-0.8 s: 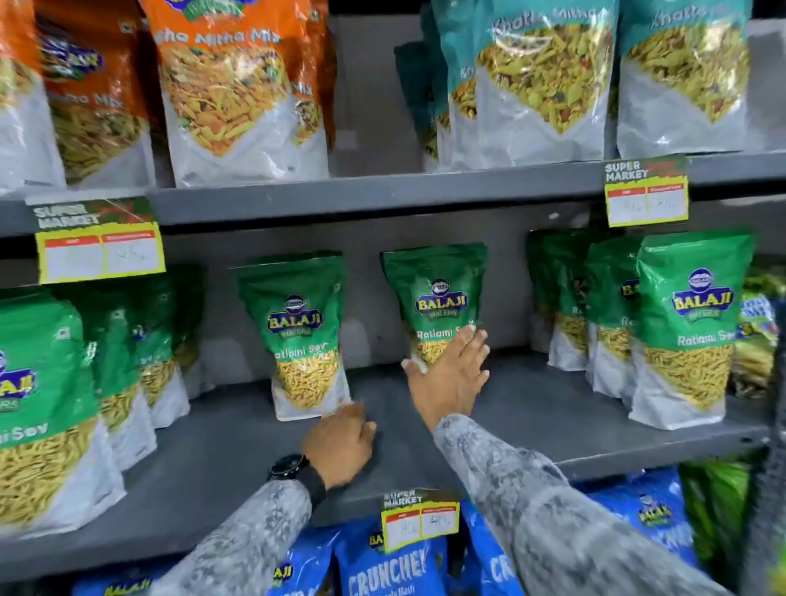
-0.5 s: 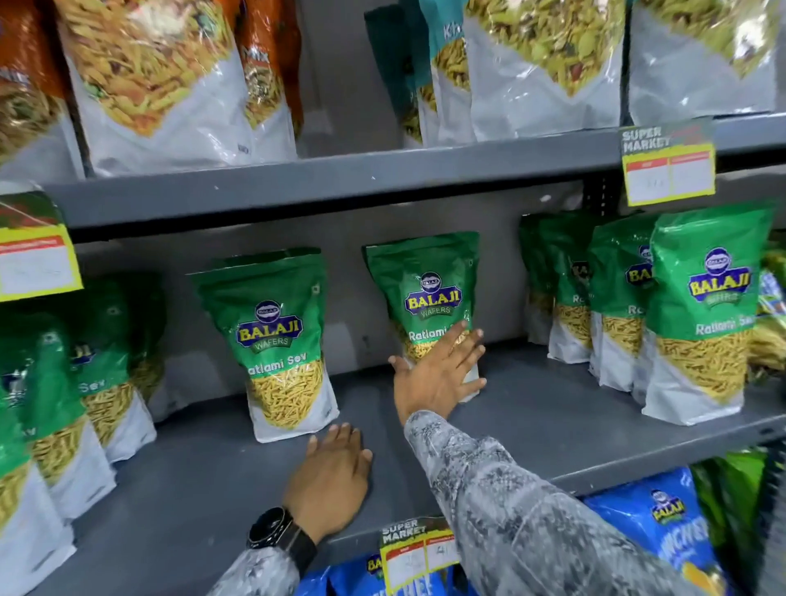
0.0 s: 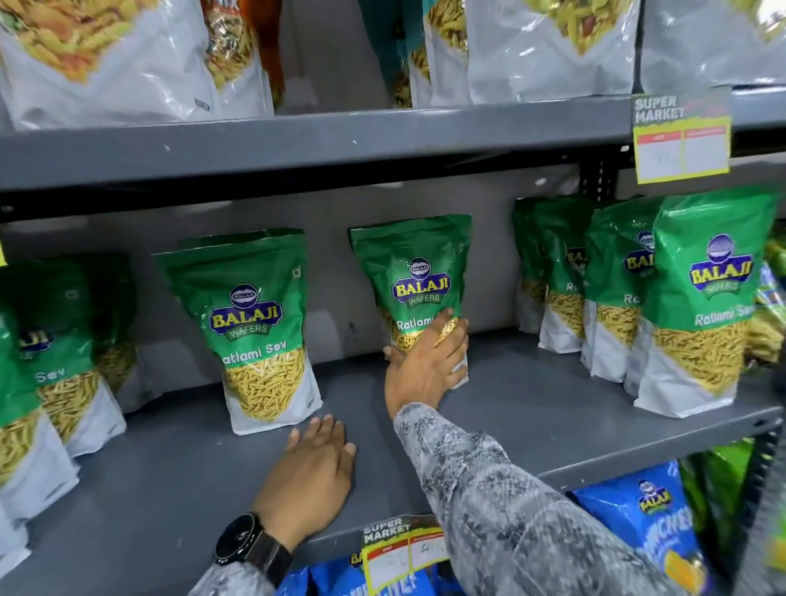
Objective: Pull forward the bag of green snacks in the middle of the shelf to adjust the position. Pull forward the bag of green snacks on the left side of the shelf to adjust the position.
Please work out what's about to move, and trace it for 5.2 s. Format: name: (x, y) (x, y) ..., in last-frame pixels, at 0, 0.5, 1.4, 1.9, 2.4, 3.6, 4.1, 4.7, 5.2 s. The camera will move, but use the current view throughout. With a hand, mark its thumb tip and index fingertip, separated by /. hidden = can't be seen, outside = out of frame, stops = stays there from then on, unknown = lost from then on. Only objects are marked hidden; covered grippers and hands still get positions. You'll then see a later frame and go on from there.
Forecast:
green Balaji Ratlami Sev bag: (418, 299) (447, 314) (500, 345) (510, 351) (495, 342) stops
green Balaji Ratlami Sev bag: (250, 333) (250, 333) (250, 333) (250, 333) (250, 333) (250, 333) (253, 331) (242, 355) (218, 390)
left hand: (350, 443)/(341, 416) (352, 445)/(342, 422) (351, 448)/(342, 428) (351, 446)/(344, 431) (351, 446)/(342, 438) (169, 483)/(173, 474) (164, 483)/(172, 468) (163, 486)/(169, 466) (163, 485)/(166, 480)
right hand: (383, 355)/(452, 317) (411, 375)/(483, 333) (454, 421)/(549, 364) (475, 431)/(580, 377) (468, 423)/(541, 367) (227, 403)/(305, 343) (220, 393)/(290, 345) (210, 435)/(281, 370) (176, 490)/(270, 410)

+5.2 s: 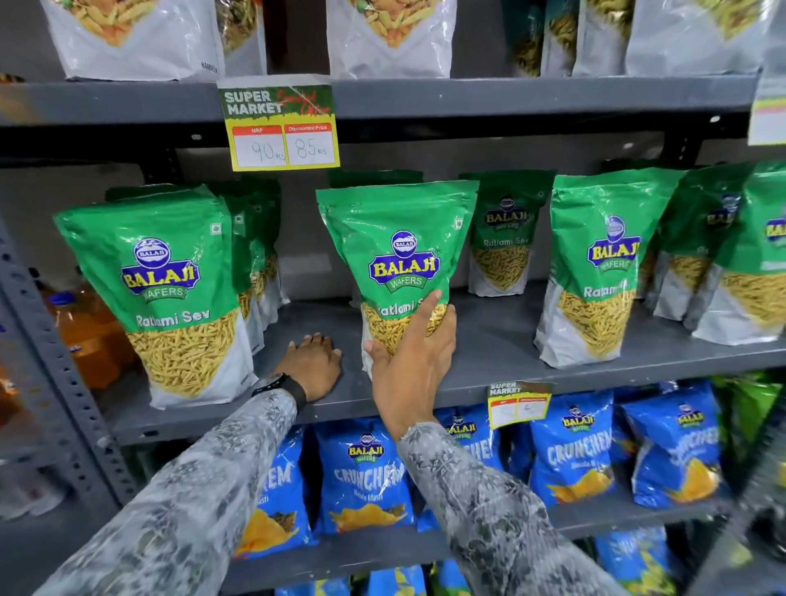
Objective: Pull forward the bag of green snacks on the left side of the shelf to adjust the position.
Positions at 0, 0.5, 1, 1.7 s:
right hand: (371, 342)/(441, 294) (370, 353)/(447, 303) (380, 350)/(442, 298) (375, 345)/(424, 295)

